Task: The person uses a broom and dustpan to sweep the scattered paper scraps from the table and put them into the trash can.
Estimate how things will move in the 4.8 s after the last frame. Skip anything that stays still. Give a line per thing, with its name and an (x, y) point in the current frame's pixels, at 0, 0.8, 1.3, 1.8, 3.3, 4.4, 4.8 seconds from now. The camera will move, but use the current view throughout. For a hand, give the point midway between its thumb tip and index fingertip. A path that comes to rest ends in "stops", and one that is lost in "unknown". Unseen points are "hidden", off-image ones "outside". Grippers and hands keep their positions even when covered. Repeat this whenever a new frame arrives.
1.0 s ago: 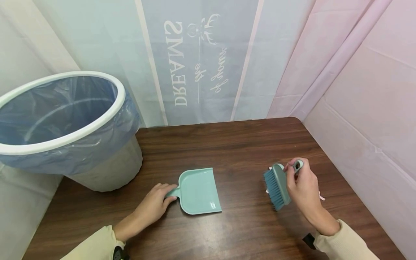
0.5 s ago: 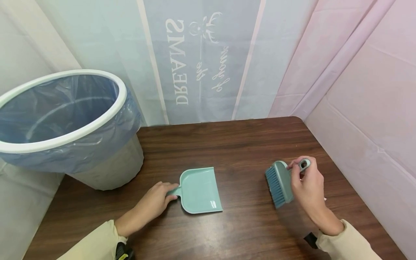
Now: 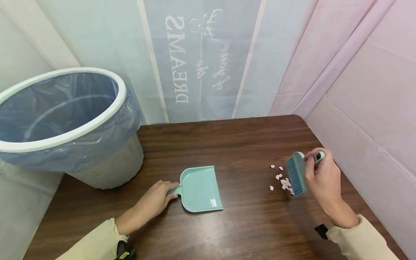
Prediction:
small teal hand broom: (298, 173) (298, 176) (283, 171) (263, 169) (242, 165) (256, 194) (252, 186)
pile of pink paper scraps: (284, 181) (284, 181) (278, 181) (261, 183) (244, 186) stops
right hand: (318, 155) (312, 158) (294, 158) (273, 161) (252, 168) (265, 184) (262, 177)

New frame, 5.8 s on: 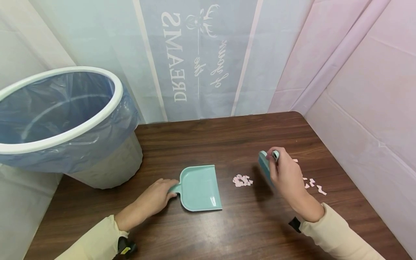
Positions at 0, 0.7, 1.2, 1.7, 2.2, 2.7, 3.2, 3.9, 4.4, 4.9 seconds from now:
small teal hand broom: (265, 164) (260, 166) (246, 168) (236, 178) (225, 183) (217, 183) (229, 175) (253, 174) (257, 174) (256, 174)
pile of pink paper scraps: (242, 181) (242, 181) (241, 181) (230, 183) (216, 184) (201, 184) (201, 184) (203, 182) (202, 182) (199, 180)
right hand: (274, 155) (264, 163) (252, 165) (240, 163) (229, 164) (225, 164) (239, 156) (266, 154) (271, 154) (270, 154)

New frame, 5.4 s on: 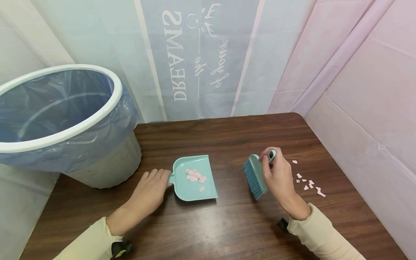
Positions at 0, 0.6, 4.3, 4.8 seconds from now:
mint green dustpan: (193, 178) (188, 166) hidden hidden
pile of pink paper scraps: (196, 176) (191, 164) hidden hidden
left hand: (171, 183) (161, 170) unknown

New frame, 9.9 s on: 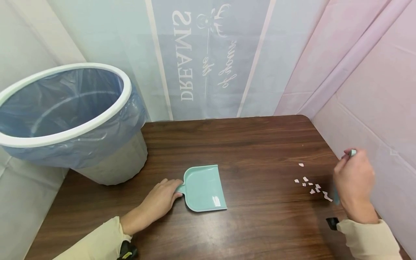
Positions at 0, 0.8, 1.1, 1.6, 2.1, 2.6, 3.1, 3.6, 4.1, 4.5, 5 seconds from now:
small teal hand broom: (337, 188) (316, 176) (311, 172) (302, 172) (285, 172) (269, 174) (260, 177) (251, 177) (250, 171) (244, 159) (246, 169)
pile of pink paper scraps: (313, 186) (308, 184) (304, 182) (296, 181) (282, 182) (267, 185) (254, 186) (244, 185) (240, 187) stops
right hand: (357, 154) (333, 150) (325, 149) (314, 151) (294, 153) (276, 155) (267, 156) (259, 154) (263, 147) (251, 154) (253, 165)

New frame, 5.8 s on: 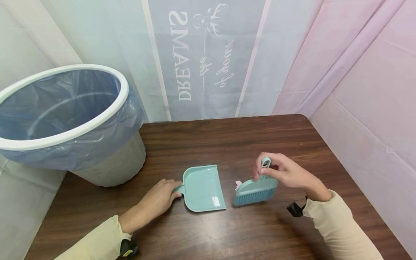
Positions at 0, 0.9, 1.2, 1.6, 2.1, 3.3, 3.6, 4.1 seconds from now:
small teal hand broom: (256, 189) (253, 179) (256, 170) (259, 170) (250, 173) (225, 188) (236, 181) (257, 177)
pile of pink paper scraps: (239, 185) (239, 185) (239, 185) (239, 185) (239, 185) (210, 191) stops
right hand: (263, 174) (264, 162) (269, 150) (266, 159) (252, 166) (235, 166) (248, 159) (270, 156)

